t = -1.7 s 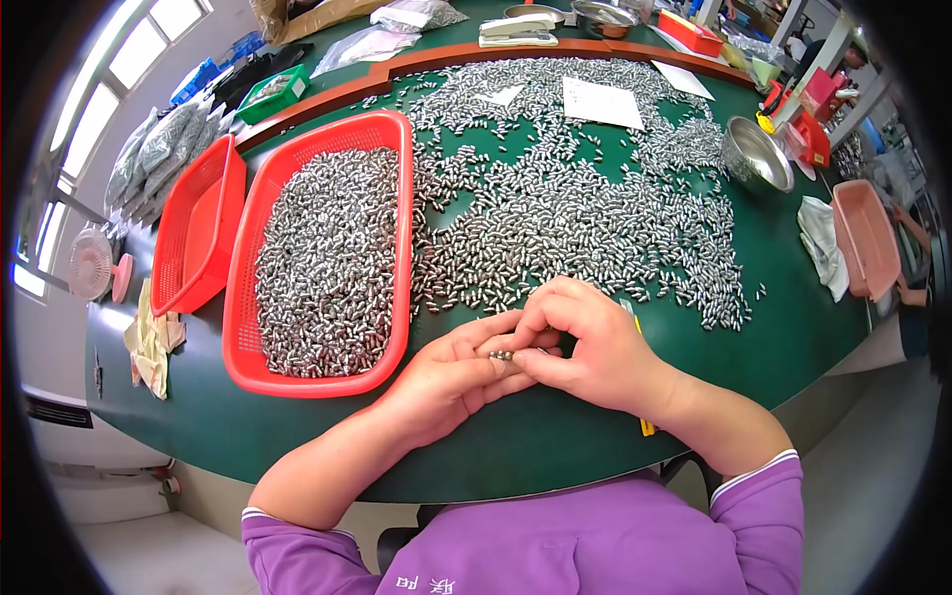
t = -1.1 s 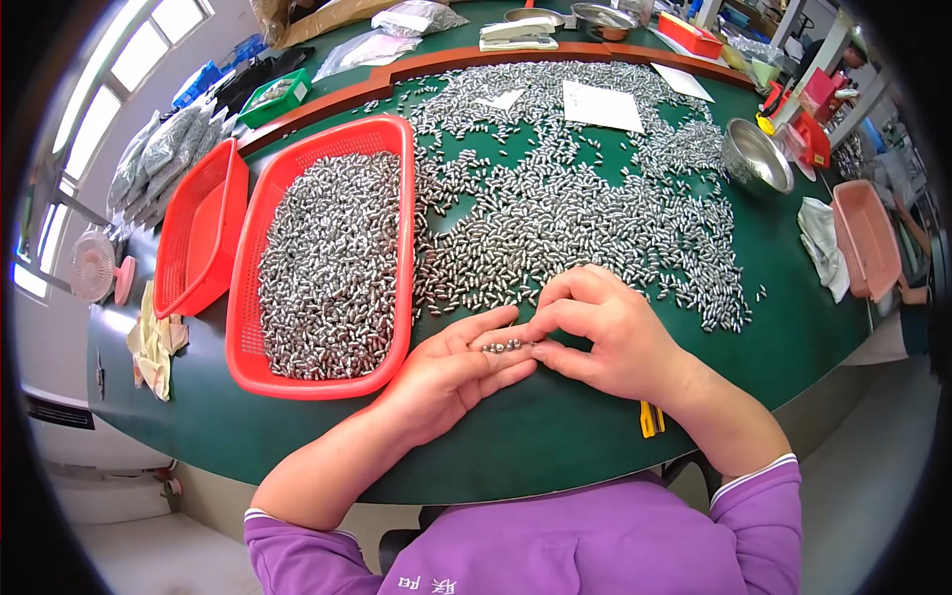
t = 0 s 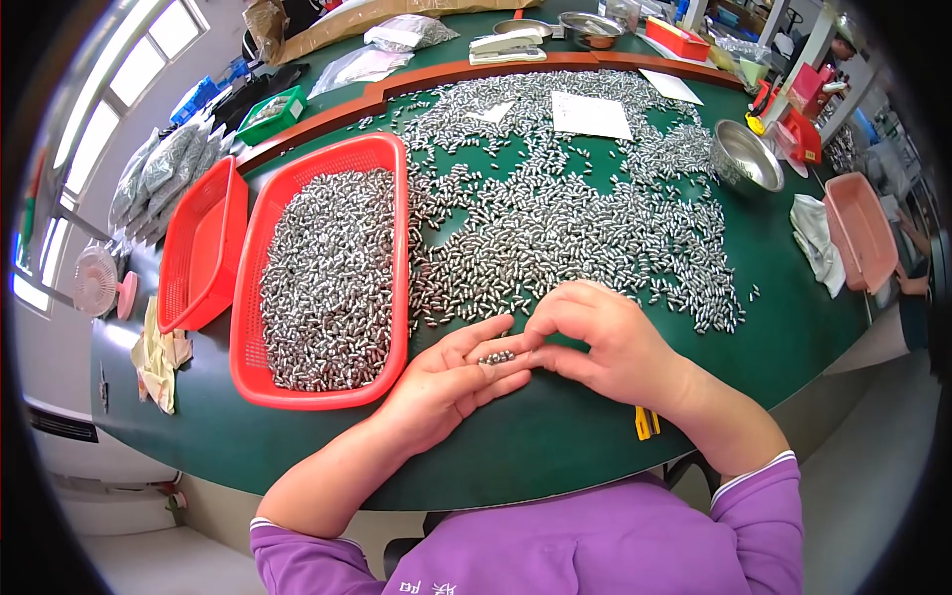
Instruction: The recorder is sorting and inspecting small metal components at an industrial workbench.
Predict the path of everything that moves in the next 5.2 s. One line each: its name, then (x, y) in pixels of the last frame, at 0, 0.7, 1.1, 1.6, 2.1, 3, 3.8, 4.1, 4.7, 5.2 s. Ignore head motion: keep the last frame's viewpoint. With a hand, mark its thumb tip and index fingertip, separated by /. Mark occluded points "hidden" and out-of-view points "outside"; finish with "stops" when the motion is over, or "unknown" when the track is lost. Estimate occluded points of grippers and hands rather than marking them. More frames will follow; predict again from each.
small bunch of silver metal beads: (498, 358) (503, 363) (500, 360) hidden hidden hidden hidden hidden (483, 360) (480, 370)
left hand: (497, 362)/(507, 320) (497, 370)/(514, 321) (501, 364)/(511, 322) (483, 359)/(502, 349) (489, 368)/(490, 362) (446, 337)/(450, 337) (486, 351)/(501, 356) (489, 347)/(504, 357) (501, 365)/(508, 352) (491, 356)/(504, 355)
right hand: (537, 358)/(537, 344) (534, 358)/(534, 347) (545, 351)/(528, 345) (566, 309)/(568, 303) (508, 366)/(510, 351) (497, 366)/(481, 349) (541, 315)/(532, 306) (540, 317)/(541, 305) (521, 352)/(516, 345) (518, 355)/(510, 346)

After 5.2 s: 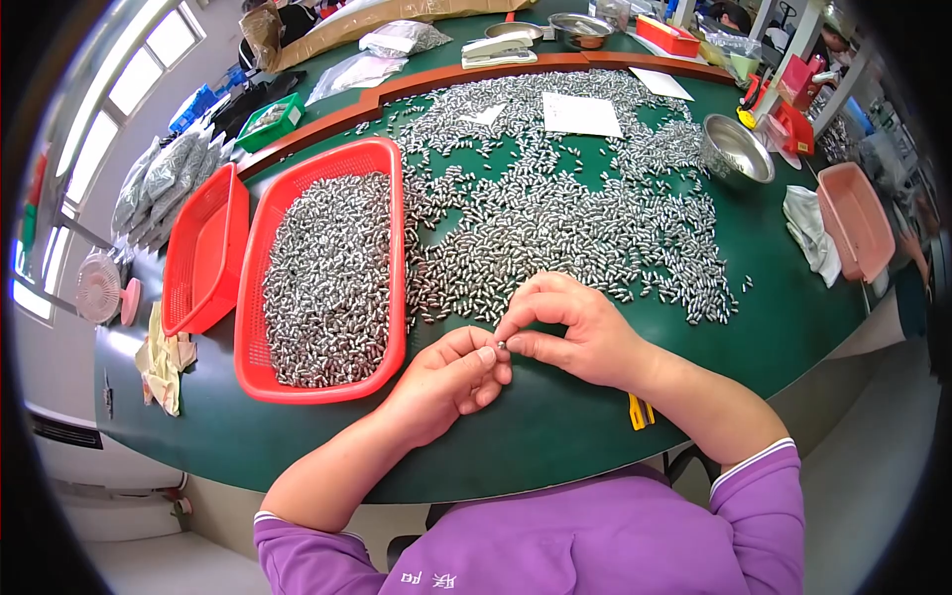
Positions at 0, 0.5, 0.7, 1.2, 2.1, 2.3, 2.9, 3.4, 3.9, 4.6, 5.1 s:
left hand: (487, 350)/(500, 349) (474, 338)/(492, 359) (469, 325)/(494, 357) (492, 352)/(501, 354) (486, 345)/(499, 345) (479, 344)/(491, 335) (488, 348)/(499, 349) (499, 356)/(507, 360) (484, 341)/(504, 357) (486, 346)/(498, 345) (494, 353)/(505, 357)
right hand: (512, 348)/(505, 340) (509, 350)/(508, 339) (518, 331)/(521, 322) (517, 335)/(512, 324) (539, 313)/(532, 299) (527, 335)/(518, 326) (517, 346)/(523, 331) (513, 361)/(510, 351) (527, 334)/(513, 330) (540, 304)/(543, 295) (515, 354)/(504, 344)

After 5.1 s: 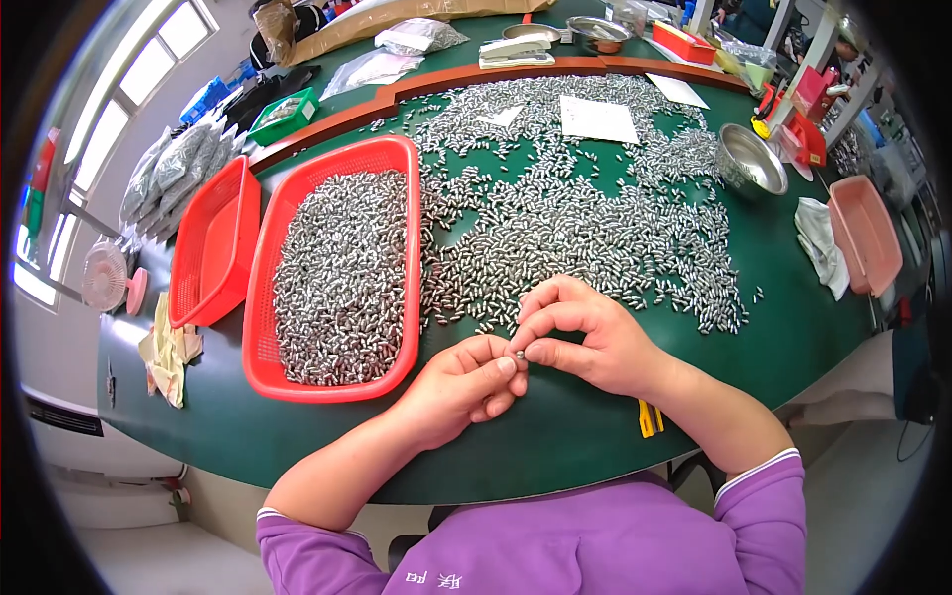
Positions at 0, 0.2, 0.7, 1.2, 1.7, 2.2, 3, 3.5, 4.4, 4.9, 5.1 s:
left hand: (508, 357)/(518, 360) (510, 360)/(518, 362) (502, 355)/(518, 357) (505, 355)/(517, 356) (505, 354)/(515, 356) (503, 351)/(513, 355) (462, 331)/(468, 337) (473, 336)/(479, 338) stops
right hand: (529, 358)/(519, 348) (527, 361)/(516, 350) (568, 305)/(570, 296) (563, 309)/(556, 298) (550, 352)/(525, 344) (568, 306)/(557, 295) (545, 305)/(551, 293) (540, 304)/(547, 292) (540, 297)/(547, 290) unknown

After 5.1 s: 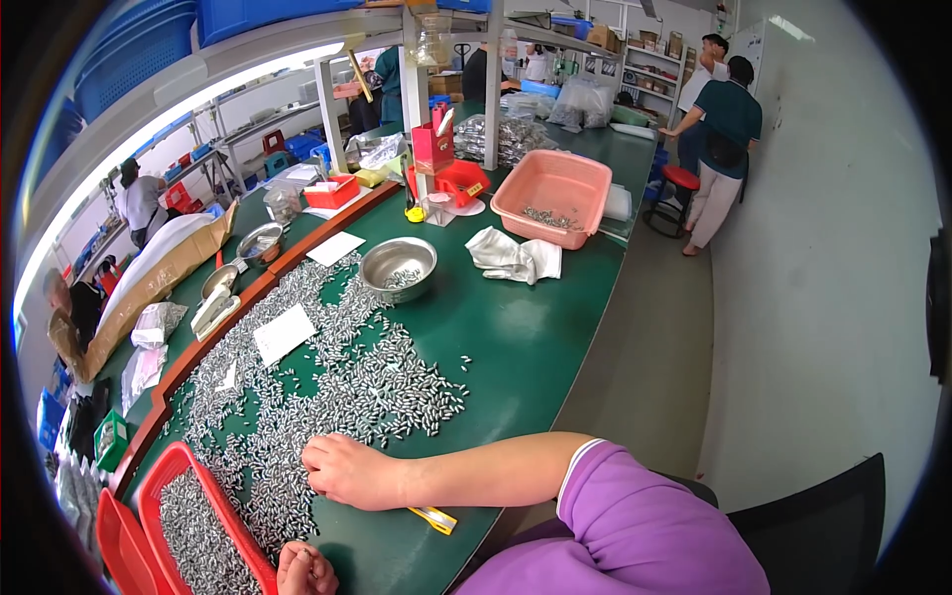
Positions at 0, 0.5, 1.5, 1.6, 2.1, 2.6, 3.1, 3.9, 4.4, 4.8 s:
yellow utility knife: (414, 506) (414, 506) (414, 506) (414, 506) (414, 506) (408, 492) (435, 513) (421, 546) (411, 551) (422, 546)
left hand: (301, 547)/(309, 548) (303, 547)/(309, 546) (187, 550)/(180, 544) (199, 540)/(189, 532) (374, 542)/(368, 538) (378, 543)/(373, 539) (376, 546)/(371, 539) (375, 548)/(369, 548) (372, 553)/(363, 555) (371, 551)/(364, 556)

